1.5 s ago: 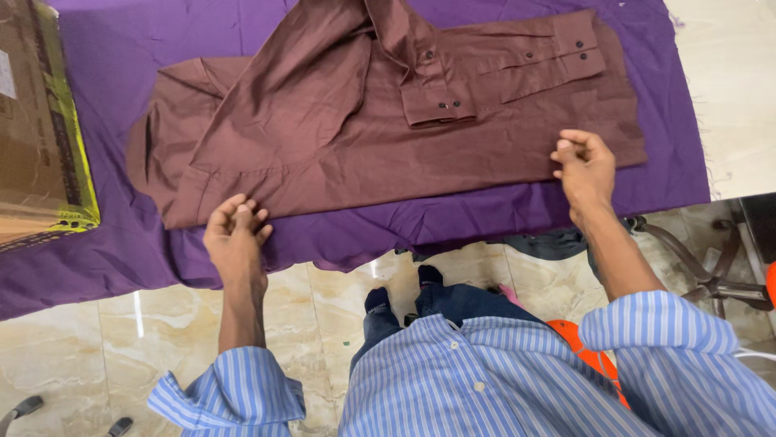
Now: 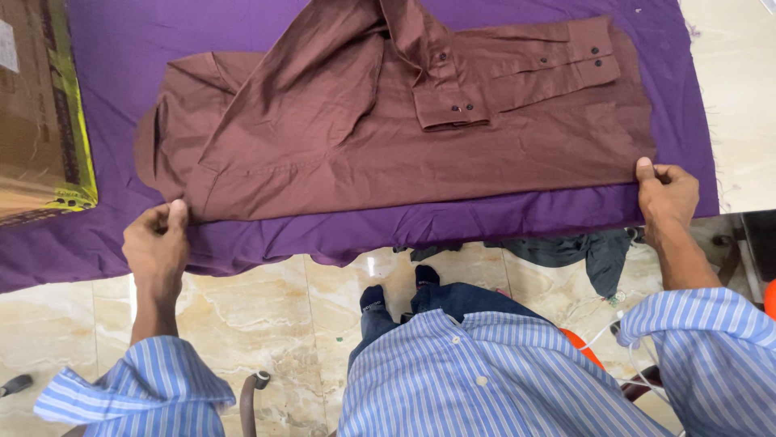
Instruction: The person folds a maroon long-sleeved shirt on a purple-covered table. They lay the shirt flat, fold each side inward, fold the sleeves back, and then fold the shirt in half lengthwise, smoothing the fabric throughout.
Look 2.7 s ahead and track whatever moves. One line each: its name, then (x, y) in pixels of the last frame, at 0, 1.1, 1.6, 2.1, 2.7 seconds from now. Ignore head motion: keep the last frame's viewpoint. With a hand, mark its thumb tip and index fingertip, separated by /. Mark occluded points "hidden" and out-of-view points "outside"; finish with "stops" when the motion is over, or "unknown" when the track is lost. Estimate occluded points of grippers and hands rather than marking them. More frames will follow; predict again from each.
left hand: (177, 205)/(172, 209) (419, 208)/(420, 172) (415, 216)/(417, 182) stops
right hand: (640, 162)/(646, 172) (442, 212)/(443, 174) (574, 185)/(600, 154) (595, 169)/(634, 147) (578, 173)/(602, 143)

